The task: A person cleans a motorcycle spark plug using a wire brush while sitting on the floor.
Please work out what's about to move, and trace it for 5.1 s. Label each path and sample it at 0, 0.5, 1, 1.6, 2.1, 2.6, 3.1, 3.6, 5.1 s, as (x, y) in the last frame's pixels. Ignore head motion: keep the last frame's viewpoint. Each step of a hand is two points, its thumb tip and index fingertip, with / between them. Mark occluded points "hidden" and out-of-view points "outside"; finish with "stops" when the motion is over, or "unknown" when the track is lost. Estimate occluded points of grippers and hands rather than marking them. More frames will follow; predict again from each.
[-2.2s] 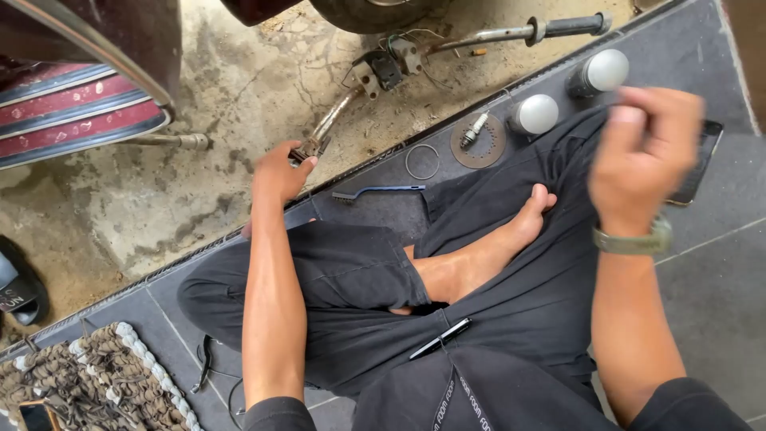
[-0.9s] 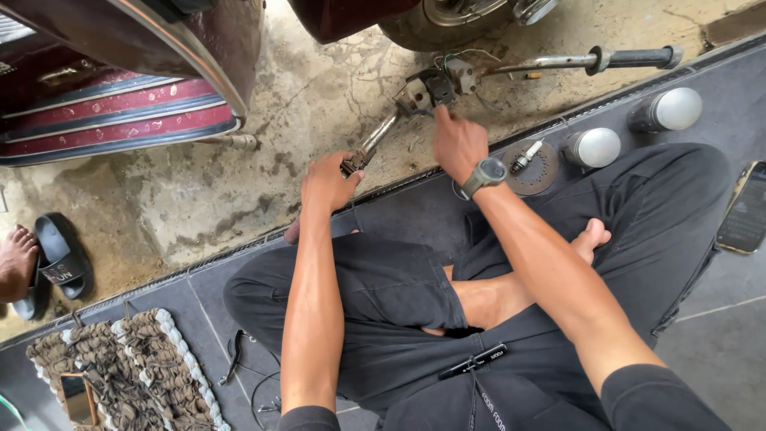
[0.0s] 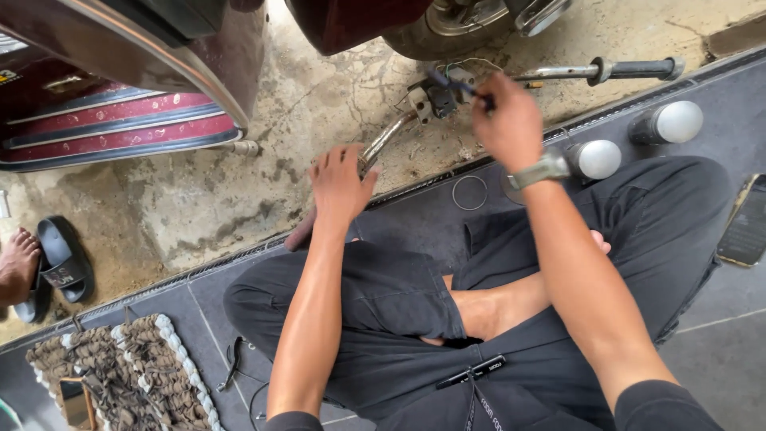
blue-handled wire brush: (469, 91) (696, 89) (618, 106) (466, 174) (471, 164) (471, 166) (470, 168) (473, 165) (478, 162)
spark plug: (531, 171) (531, 171) (538, 170) (408, 182) (415, 179) (425, 176) (427, 175) (431, 175) (436, 177)
left hand: (377, 169)/(361, 148) (509, 189)/(504, 158) (540, 179)/(529, 167) (417, 181)/(408, 174) (421, 176)/(415, 162) (427, 177)/(423, 162) (427, 178)/(425, 162) (429, 178)/(429, 159) (436, 180)/(433, 166)
right hand: (482, 101)/(480, 98) (693, 114)/(695, 111) (626, 124)/(627, 98) (475, 179)/(461, 171) (478, 171)/(472, 162) (479, 169)/(470, 163) (476, 173)/(468, 166) (478, 170)/(471, 162) (482, 168)/(474, 159)

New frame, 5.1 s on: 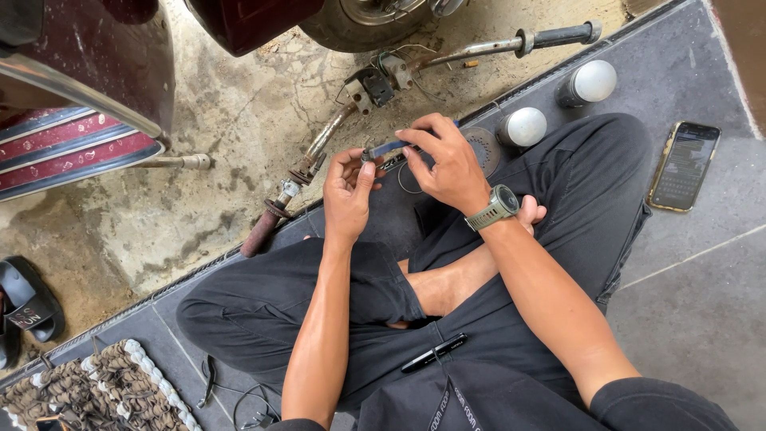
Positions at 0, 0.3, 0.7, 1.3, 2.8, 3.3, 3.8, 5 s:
blue-handled wire brush: (407, 141) (408, 142) (404, 146) (405, 145) (408, 139) (405, 142) (423, 177) (425, 174)
right hand: (408, 146)/(398, 138) (406, 147)/(398, 138) (402, 151)/(394, 144) (403, 151)/(395, 144) (408, 145)/(400, 137) (407, 143)/(399, 141) (412, 179)/(414, 175) (414, 187)/(416, 181)

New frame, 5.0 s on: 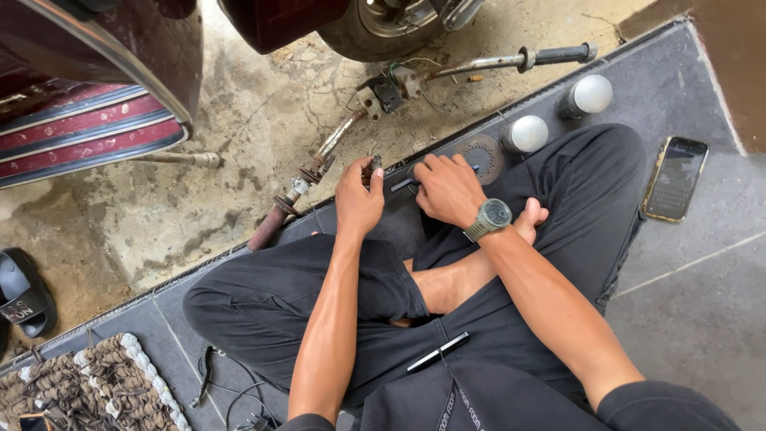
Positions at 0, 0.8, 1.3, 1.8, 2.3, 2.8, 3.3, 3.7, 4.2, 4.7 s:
spark plug: (373, 166) (381, 174) (382, 182) (379, 179) stops
left hand: (375, 169)/(370, 158) (387, 179)/(381, 170) stops
right hand: (421, 188)/(423, 182) (425, 185)/(428, 181) (710, 158)/(711, 140) (645, 202)/(684, 199) (644, 203)/(671, 199) (646, 204)/(672, 194) (649, 204)/(680, 194) (647, 203)/(676, 193) (643, 205)/(663, 198) (647, 204)/(662, 197)

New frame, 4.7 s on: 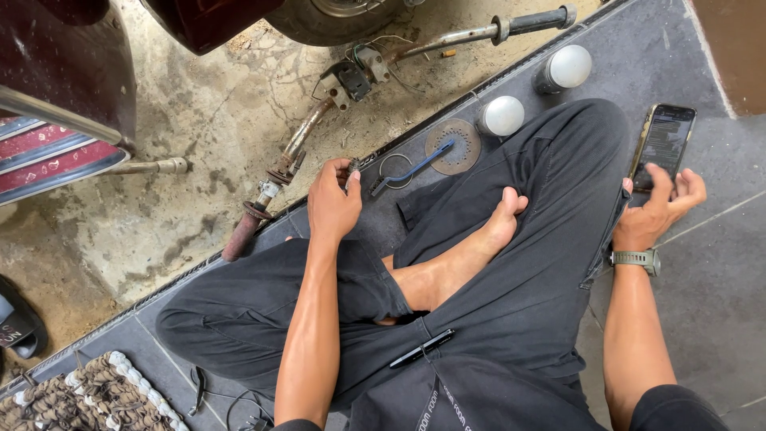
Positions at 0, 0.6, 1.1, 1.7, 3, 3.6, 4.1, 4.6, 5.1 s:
spark plug: (353, 168) (352, 167) (353, 167) (353, 167) (353, 166) (352, 165) (352, 165) (352, 165) (332, 158)
left hand: (356, 173)/(348, 164) (355, 173)/(348, 163) (355, 173)/(347, 163) (355, 172)/(347, 163) (355, 171)/(346, 162) (354, 171)/(346, 162) (355, 171)/(346, 162) (356, 169)/(347, 160) (332, 165)/(327, 157)
right hand: (632, 176)/(647, 167) (632, 174)/(653, 165) (630, 175)/(677, 164) (633, 177)/(670, 164) (629, 174)/(682, 170) (631, 175)/(669, 176) (631, 174)/(675, 173) (668, 192)/(696, 181) (377, 189)/(368, 177)

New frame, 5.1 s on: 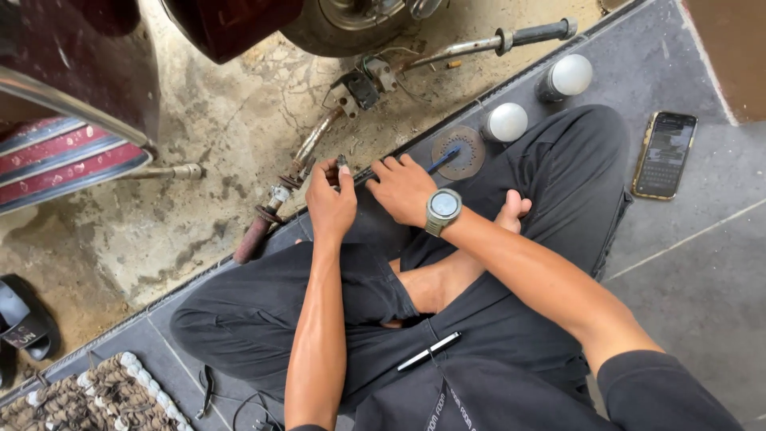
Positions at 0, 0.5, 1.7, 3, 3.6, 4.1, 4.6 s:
blue-handled wire brush: (424, 171) (425, 176) (395, 142) (388, 139) stops
spark plug: (341, 165) (344, 164) (357, 170) (352, 166) (352, 161) stops
left hand: (341, 171)/(337, 164) (342, 169)/(339, 162) (348, 167)/(355, 156) (343, 167)/(351, 155) (352, 167)/(353, 154) (347, 166)/(346, 151) (344, 166)/(344, 152)
right hand: (384, 195)/(375, 183) (381, 189)/(384, 179) (365, 157)/(358, 156) (372, 146)/(364, 148) (368, 150)/(361, 153) stops

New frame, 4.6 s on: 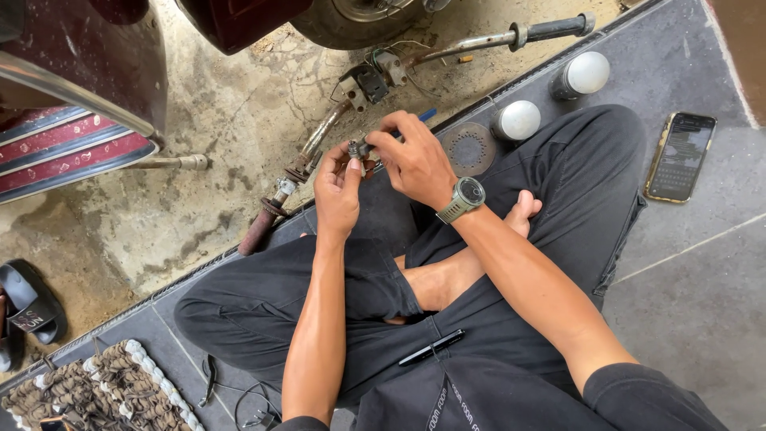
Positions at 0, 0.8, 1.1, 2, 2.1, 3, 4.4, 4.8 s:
blue-handled wire brush: (395, 134) (424, 174) (423, 179) (426, 185) stops
right hand: (376, 145)/(369, 142) (390, 184)/(387, 182) (403, 196)/(399, 186) (642, 185)/(687, 174) (643, 184)/(687, 172) (644, 182)/(694, 172) (646, 187)/(670, 172) (646, 187)/(680, 173)

